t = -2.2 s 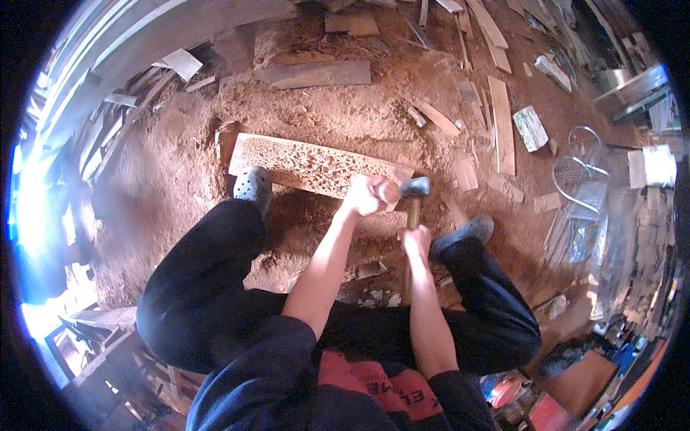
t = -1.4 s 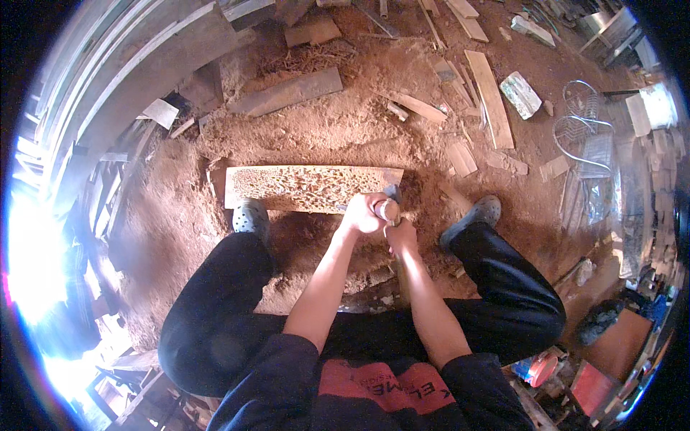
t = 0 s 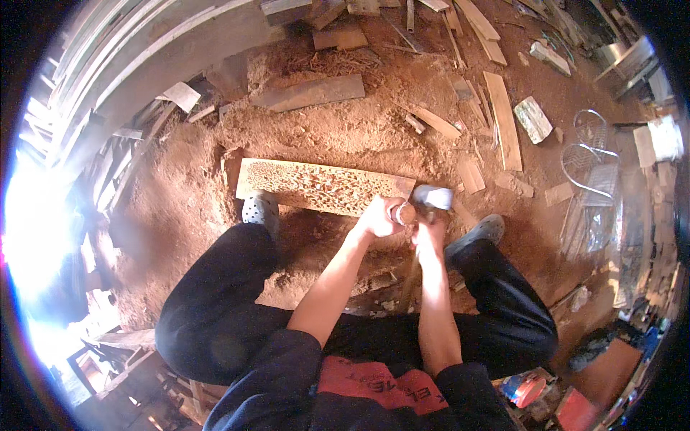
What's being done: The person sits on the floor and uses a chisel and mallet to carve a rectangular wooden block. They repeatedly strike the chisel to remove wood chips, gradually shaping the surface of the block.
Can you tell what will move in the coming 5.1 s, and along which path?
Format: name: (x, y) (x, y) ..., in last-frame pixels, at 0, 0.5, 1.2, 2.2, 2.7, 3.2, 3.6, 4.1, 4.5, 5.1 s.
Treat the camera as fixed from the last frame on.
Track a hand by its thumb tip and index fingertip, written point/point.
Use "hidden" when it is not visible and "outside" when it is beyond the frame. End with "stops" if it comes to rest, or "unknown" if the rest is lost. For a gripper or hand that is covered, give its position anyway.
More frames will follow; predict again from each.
chisel with wooden handle: (389, 212) (390, 211) (388, 208) (354, 192) (399, 218) (388, 222) (383, 209) (385, 210) (386, 209) (338, 190)
metal-headed mallet with yellow handle: (427, 222) (429, 229) (443, 225) (402, 227) (407, 232) (406, 236) (445, 222) (434, 222) (479, 241) (401, 232)
left hand: (404, 225)/(403, 213) (410, 220)/(409, 207) (401, 218)/(402, 205) (369, 203)/(367, 194) (409, 233)/(415, 219) (399, 237)/(404, 220) (401, 221)/(398, 205) (401, 218)/(398, 206) (399, 219)/(395, 206) (353, 199)/(349, 192)
right hand: (417, 217)/(420, 217) (426, 237)/(427, 239) (425, 229)/(430, 235) (395, 230)/(395, 238) (391, 224)/(395, 219) (390, 225)/(395, 223) (429, 226)/(436, 226) (423, 226)/(431, 229) (463, 226)/(469, 226) (394, 235)/(396, 242)

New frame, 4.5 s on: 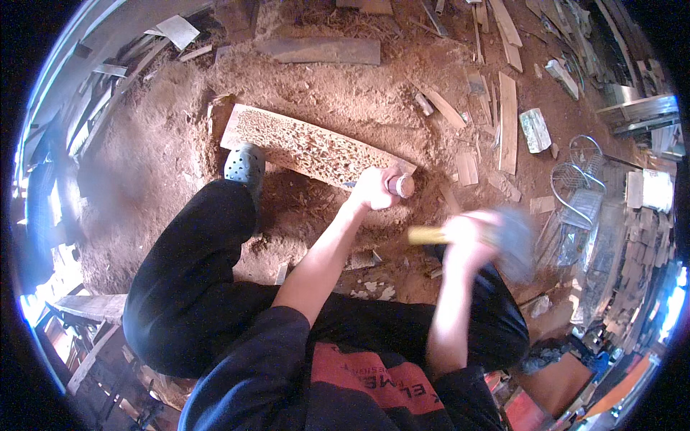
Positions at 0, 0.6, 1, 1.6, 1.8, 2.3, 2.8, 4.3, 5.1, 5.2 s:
chisel with wooden handle: (384, 185) (339, 157) (378, 187) (403, 187) (391, 184) (396, 176) (396, 165) (386, 166) (374, 157) (368, 157)
metal-headed mallet with yellow handle: (482, 237) (390, 210) (393, 211) (394, 216) (393, 216) (436, 215) (445, 215) (385, 212) stops
left hand: (397, 198)/(394, 183) (353, 168)/(350, 161) (384, 198)/(388, 186) (411, 201)/(417, 184) (402, 202)/(410, 190) (408, 194)/(414, 181) (412, 175)/(414, 165) (400, 184)/(407, 166) (388, 170)/(391, 156) (384, 169)/(387, 156)
right hand: (468, 219)/(475, 221) (383, 212)/(382, 219) (380, 208)/(381, 216) (380, 213)/(382, 220) (381, 209)/(381, 217) (422, 214)/(426, 214) (448, 217)/(453, 219) (378, 201)/(379, 207) (377, 209)/(379, 213) (374, 209)/(376, 212)

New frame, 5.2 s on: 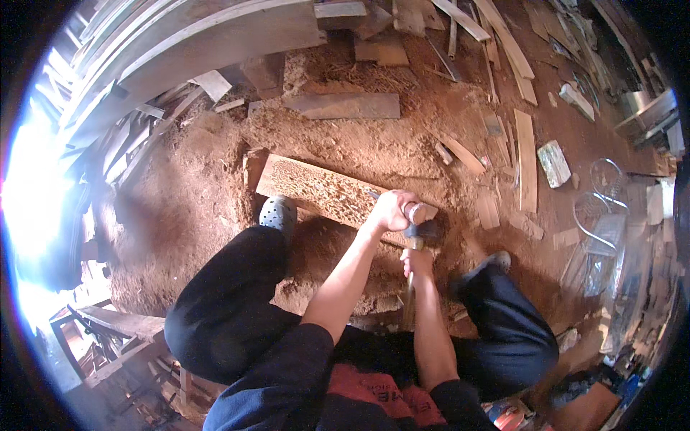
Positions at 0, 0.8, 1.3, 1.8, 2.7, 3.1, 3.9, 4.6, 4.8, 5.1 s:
chisel with wooden handle: (398, 206) (401, 190) (401, 189) (381, 179) (394, 204) (395, 203) (392, 200) (395, 201) stops
metal-headed mallet with yellow handle: (416, 252) (477, 243) (444, 240) (421, 254) (419, 256) (419, 256) (418, 256) (418, 256) (417, 256) (449, 252)
left hand: (412, 218)/(415, 205) (415, 200)/(415, 188) (420, 197)/(418, 189) (390, 185)/(391, 186) (410, 214)/(416, 202) (410, 213)/(415, 202) (407, 211)/(409, 199) (408, 210)/(410, 198) (407, 208)/(410, 196) (413, 212)/(419, 202)
right hand: (404, 253)/(406, 257) (462, 239)/(469, 237) (433, 243)/(438, 248) (417, 257)/(418, 259) (416, 256)/(416, 263) (417, 257)/(417, 264) (414, 259)/(413, 266) (415, 258)/(416, 264) (413, 258)/(415, 264) (436, 254)/(440, 254)

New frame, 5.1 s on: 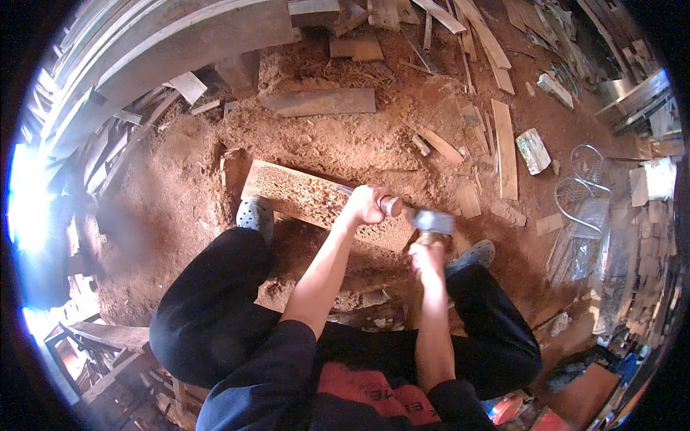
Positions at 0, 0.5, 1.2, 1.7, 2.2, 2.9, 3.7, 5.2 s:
chisel with wooden handle: (370, 199) (375, 189) (365, 190) (305, 174) (360, 194) (359, 192) (359, 189) (301, 182)
metal-headed mallet with yellow handle: (426, 245) (456, 238) (410, 226) (392, 244) (393, 244) (394, 244) (405, 225) (396, 249)
left hand: (385, 209)/(390, 198) (390, 195)/(393, 185) (384, 195)/(386, 184) (316, 183)/(314, 175) (380, 201)/(379, 190) (377, 199)/(377, 190) (381, 194)/(385, 182) (311, 189)/(308, 178)
right hand: (413, 248)/(417, 248) (442, 224)/(444, 228) (396, 229)/(398, 235) (387, 246)/(392, 247) (388, 246)/(394, 246) (389, 244)/(395, 246) (393, 229)/(396, 223) (391, 255)/(391, 260)

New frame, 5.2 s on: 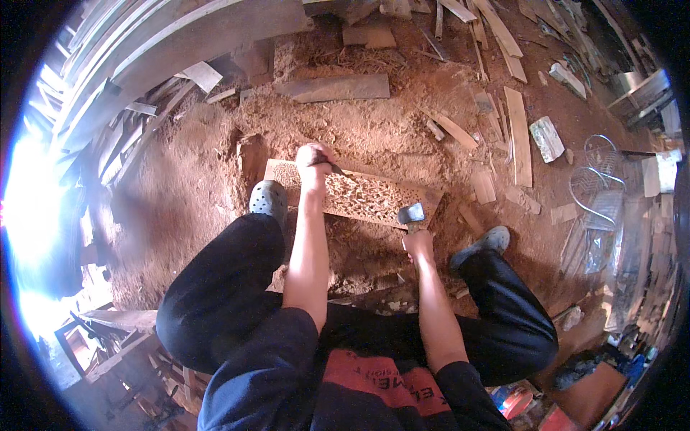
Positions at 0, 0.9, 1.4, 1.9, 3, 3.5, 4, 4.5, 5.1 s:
chisel with wooden handle: (321, 162) (381, 182) (381, 171) (381, 174) (376, 177) (365, 174) stops
metal-headed mallet with yellow handle: (414, 234) (419, 236) (538, 240) (535, 238) (415, 232) (413, 230) (553, 241) (526, 228) (420, 226)
left hand: (331, 168)/(329, 157) (398, 189)/(402, 177) (397, 177)/(394, 166) (395, 181)/(396, 168) (390, 183)/(388, 175) (377, 179)/(373, 169) (381, 182)/(379, 167) (376, 180)/(372, 169) (381, 177)/(374, 167)
right hand: (408, 239)/(409, 245) (409, 242)/(411, 244) (538, 223)/(544, 227) (554, 222)/(552, 228) (405, 235)/(408, 241) (401, 234)/(407, 243) (555, 218)/(564, 221) (512, 207)/(527, 218) (416, 237)/(417, 241)

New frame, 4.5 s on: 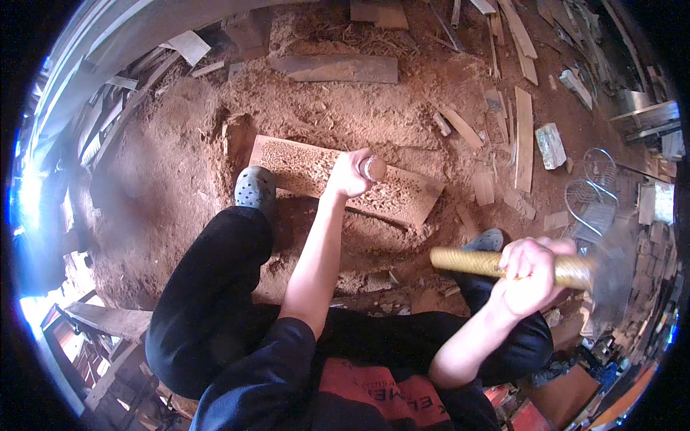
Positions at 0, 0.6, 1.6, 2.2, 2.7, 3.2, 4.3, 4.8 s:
chisel with wooden handle: (361, 170) (361, 171) (370, 167) (382, 194) (350, 172) (341, 168) (343, 173) (365, 174)
metal-headed mallet with yellow handle: (542, 268) (414, 224) (410, 227) (403, 227) (476, 239) (423, 210) (405, 231) (404, 230)
left hand: (375, 177)/(371, 164) (381, 174)/(374, 163) (374, 174)/(370, 160) (407, 211)/(405, 191) (372, 184)/(373, 161) (357, 173)/(355, 156) (359, 179)/(360, 165) (377, 181)/(373, 171)
right hand: (533, 246)/(545, 258) (409, 235)/(409, 239) (399, 236)/(403, 238) (388, 224)/(394, 236) (456, 232)/(467, 229) (408, 210)/(410, 212) (400, 239)/(402, 242) (398, 236)/(402, 238)

